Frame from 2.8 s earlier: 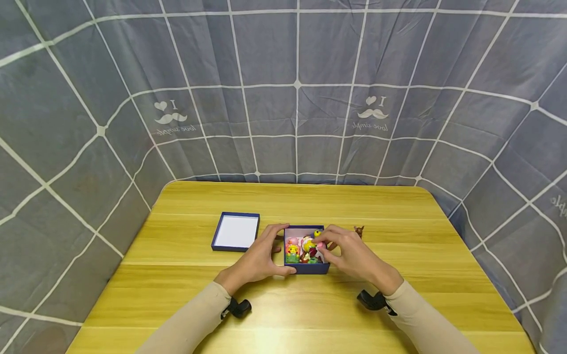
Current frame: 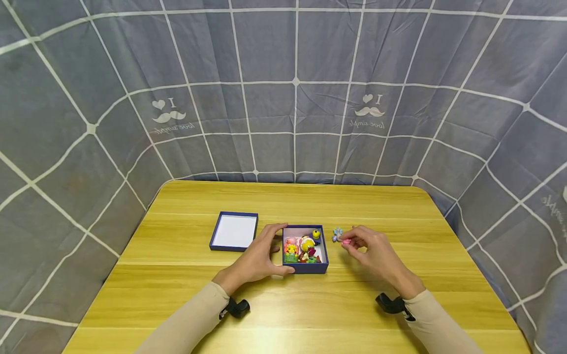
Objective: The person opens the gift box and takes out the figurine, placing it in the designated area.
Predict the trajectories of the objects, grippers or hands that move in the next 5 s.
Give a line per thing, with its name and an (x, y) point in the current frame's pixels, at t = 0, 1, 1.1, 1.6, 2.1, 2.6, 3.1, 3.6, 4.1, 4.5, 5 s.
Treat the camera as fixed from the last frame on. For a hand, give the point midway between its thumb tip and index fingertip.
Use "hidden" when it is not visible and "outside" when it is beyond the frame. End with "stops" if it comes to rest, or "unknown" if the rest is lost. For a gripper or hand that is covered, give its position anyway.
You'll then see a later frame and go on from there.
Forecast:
small pink figurine: (346, 242) (363, 237) (365, 237) (370, 236) (371, 234) stops
right hand: (339, 244) (358, 240) (360, 240) (365, 238) (366, 235) (366, 233) (368, 233) (369, 233) (369, 230) (364, 223) (328, 232)

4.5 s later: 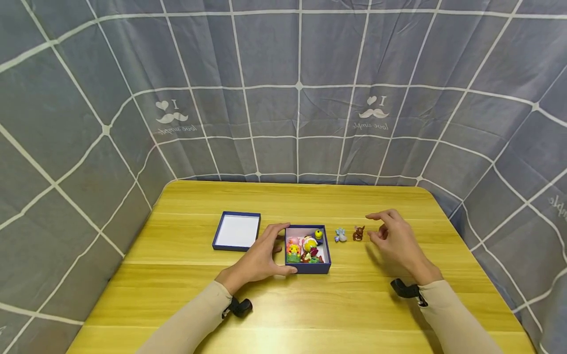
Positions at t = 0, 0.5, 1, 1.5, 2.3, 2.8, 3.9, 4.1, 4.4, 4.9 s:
right hand: (366, 226) (330, 235) (305, 246) (301, 245) (300, 246) (301, 245) (293, 244) stops

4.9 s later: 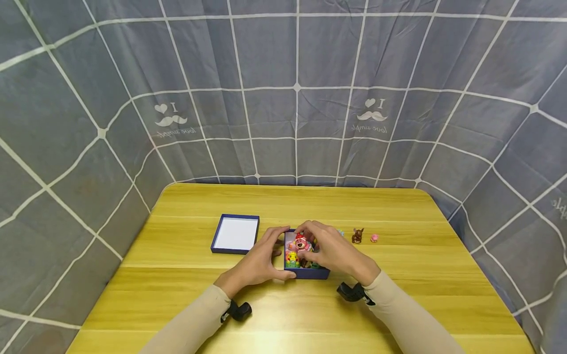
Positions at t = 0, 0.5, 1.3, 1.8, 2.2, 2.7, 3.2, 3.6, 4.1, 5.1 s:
red and white bear figurine: (302, 244) (305, 242) (310, 243) (312, 244) (314, 245) (318, 245) (321, 245) (325, 243) (334, 242) (346, 256)
right hand: (294, 245) (297, 244) (302, 245) (304, 247) (306, 248) (310, 248) (314, 247) (317, 245) (328, 244) (341, 256)

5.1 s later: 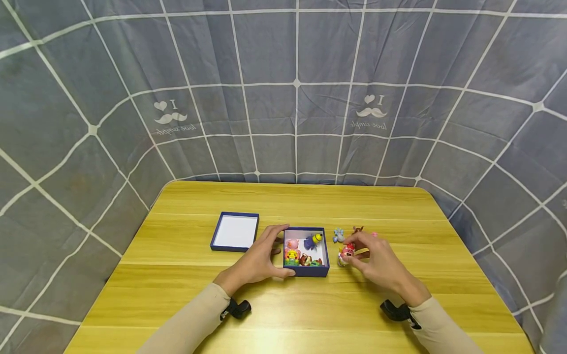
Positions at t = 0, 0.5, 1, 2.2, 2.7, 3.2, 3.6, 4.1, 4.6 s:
yellow and green figurine with pink hood: (291, 257) (291, 257) (291, 257) (291, 257) (291, 256) (291, 255) (294, 250) (299, 243) (311, 235)
right hand: (341, 253) (341, 254) (337, 252) (295, 249) (286, 259) (288, 260) (287, 253) (292, 247) (305, 238)

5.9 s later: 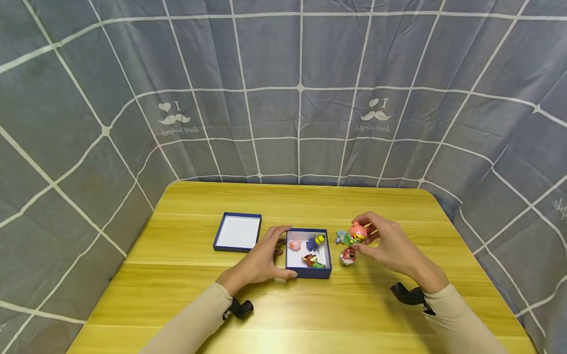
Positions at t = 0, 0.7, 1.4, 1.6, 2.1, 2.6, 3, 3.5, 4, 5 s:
yellow and green figurine with pink hood: (356, 234) (373, 239) (369, 250) (368, 250) (366, 252) (367, 253) (367, 255) (366, 255) (366, 255) (364, 260)
right hand: (351, 237) (368, 242) (363, 250) (362, 251) (360, 253) (360, 255) (360, 257) (358, 257) (360, 256) (359, 243)

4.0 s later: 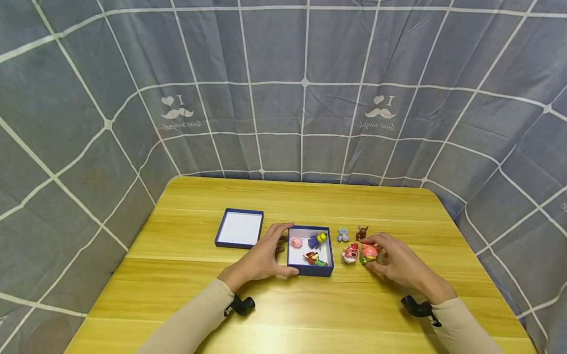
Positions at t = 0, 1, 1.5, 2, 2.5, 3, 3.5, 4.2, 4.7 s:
orange fox figurine in green: (314, 259) (314, 259) (314, 259) (313, 259) (310, 258) (307, 253) (311, 244) (333, 235) (348, 234)
right hand: (362, 254) (362, 241) (315, 246) (302, 260) (304, 262) (301, 257) (303, 245) (329, 237) (345, 236)

